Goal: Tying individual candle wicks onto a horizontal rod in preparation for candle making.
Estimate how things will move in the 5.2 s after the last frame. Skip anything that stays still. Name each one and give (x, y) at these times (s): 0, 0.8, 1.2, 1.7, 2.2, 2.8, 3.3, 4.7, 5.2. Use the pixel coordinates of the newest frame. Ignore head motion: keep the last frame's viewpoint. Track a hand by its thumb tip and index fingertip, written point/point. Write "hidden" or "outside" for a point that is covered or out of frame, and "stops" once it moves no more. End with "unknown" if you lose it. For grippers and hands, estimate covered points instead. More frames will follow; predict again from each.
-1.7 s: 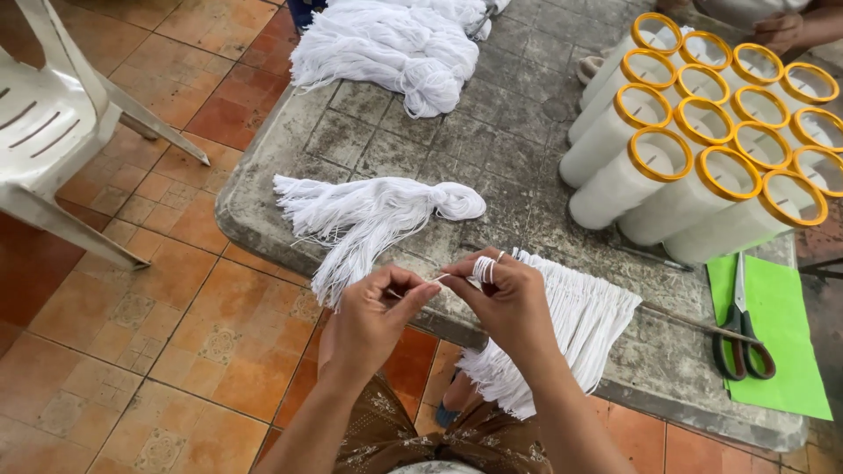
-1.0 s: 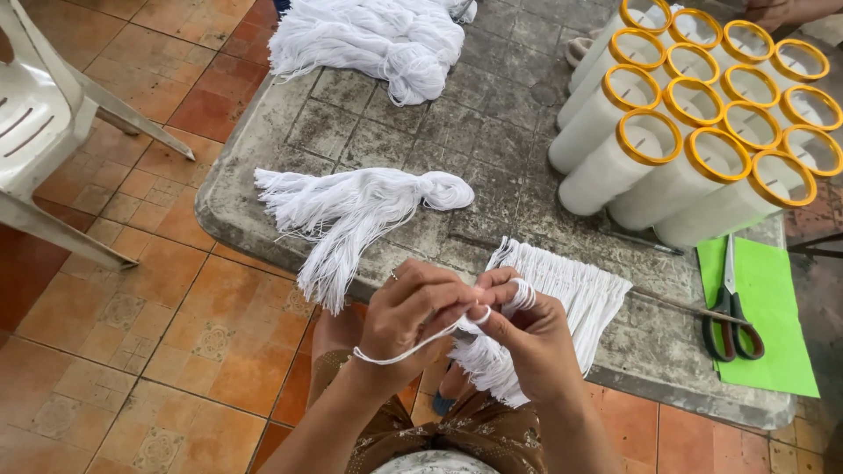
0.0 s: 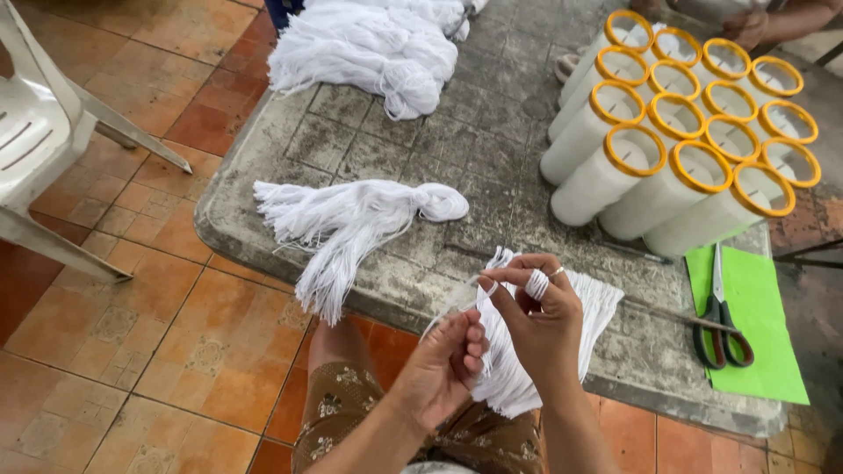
single white cotton wick: (454, 298) (457, 321) (442, 340) (484, 318) (475, 314) (450, 313) (452, 315) (457, 313) (466, 305)
small bunch of knotted white wicks: (536, 284) (527, 312) (537, 314) (518, 306) (511, 310) (491, 310) (499, 313) (506, 310) (517, 299)
left hand: (464, 316)/(476, 319) (486, 320)/(475, 316) (477, 326)/(484, 314) (478, 326)/(471, 323) (478, 326)/(474, 312) (437, 306)/(440, 314) (435, 303)/(442, 312) (439, 297)/(447, 308) (473, 311)/(471, 304)
right hand: (484, 284)/(487, 276) (472, 325)/(475, 321) (491, 327)/(489, 325) (477, 317)/(477, 309) (480, 324)/(476, 320) (469, 316)/(463, 316) (467, 322)/(463, 321) (468, 313)/(468, 314) (468, 310)/(465, 293)

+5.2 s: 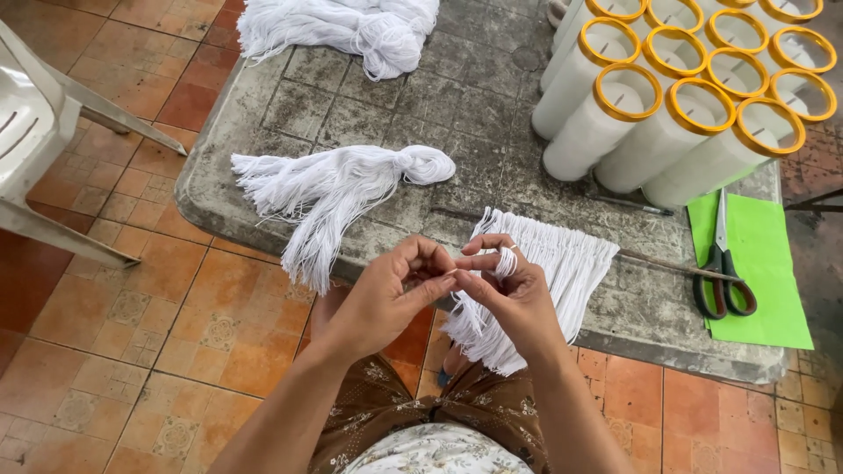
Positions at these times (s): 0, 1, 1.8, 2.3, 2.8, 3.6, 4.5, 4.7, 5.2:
single white cotton wick: (450, 274) (452, 316) (442, 302) (433, 271) (444, 304) hidden hidden hidden hidden
small bunch of knotted white wicks: (504, 265) (525, 272) (524, 268) (470, 264) (466, 277) (467, 281) (457, 241) (456, 236) (451, 232)
left hand: (456, 280)/(454, 272) (476, 286)/(471, 288) (456, 278)/(448, 269) (425, 281)/(420, 275) (437, 274)/(452, 260) (462, 278)/(455, 278) (395, 160)/(402, 156) (400, 151)/(404, 145) (406, 152)/(410, 149)
right hand: (453, 278)/(451, 261) (465, 302)/(468, 271) (470, 268)/(476, 261) (439, 274)/(433, 275) (492, 248)/(441, 230) (486, 249)/(447, 233) (432, 169)/(438, 155) (431, 167)/(441, 154) (428, 165)/(438, 163)

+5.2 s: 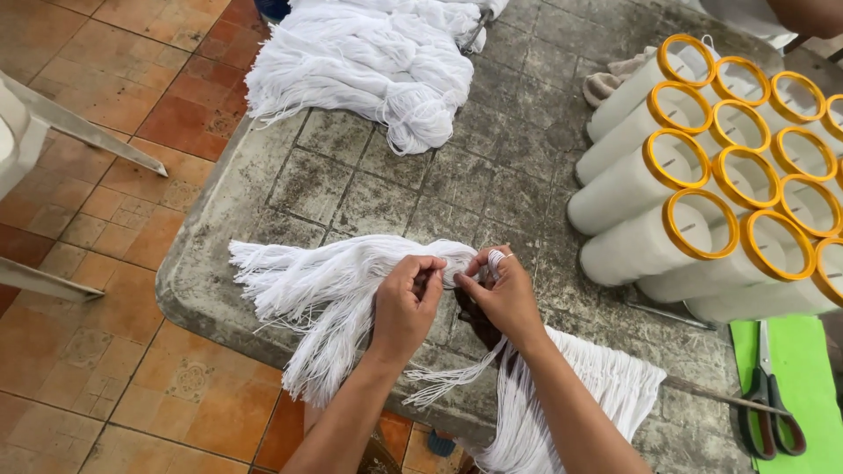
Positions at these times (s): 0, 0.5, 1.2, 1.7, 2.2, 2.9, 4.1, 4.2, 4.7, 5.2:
small bunch of knotted white wicks: (482, 363) (480, 362) (532, 449) (625, 438) (673, 425) (525, 421) (539, 471) (544, 473) (684, 422) (621, 427)
single white cotton wick: hidden (454, 285) (479, 357) (551, 433) (515, 396) (416, 375) outside outside (511, 410) (511, 447)
left hand: (438, 272)/(443, 268) (441, 273)/(445, 270) (441, 292)/(446, 286) (547, 445)/(574, 429) (403, 355)/(407, 348) (400, 393)/(385, 387) outside/(493, 469) outside/(496, 426) (402, 432)/(405, 433) (455, 463)/(456, 451)
right hand: (458, 278)/(469, 276) (457, 274)/(467, 266) outside (564, 436)/(574, 417) (629, 403)/(634, 389) (434, 377)/(443, 372) outside outside (629, 398)/(647, 412) (562, 424)/(577, 423)

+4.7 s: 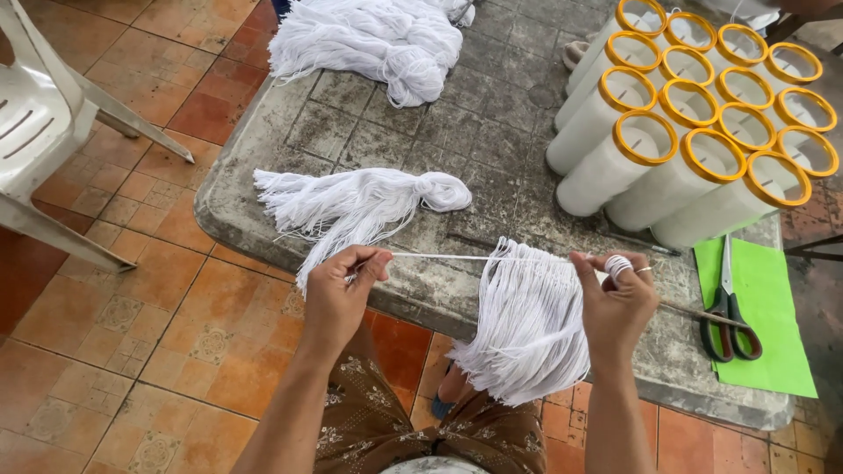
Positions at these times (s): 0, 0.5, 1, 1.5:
small bunch of knotted white wicks: (615, 269) (560, 264) (482, 259) (536, 288)
single white cotton wick: (474, 257) (470, 271) (444, 285) (432, 367)
left hand: (386, 258)/(390, 265) (423, 261)/(425, 260) (448, 312)/(450, 321) (483, 299)/(485, 283)
right hand: (573, 256)/(588, 266) (515, 266)/(527, 267) (434, 280)/(434, 268) (495, 309)/(497, 301)

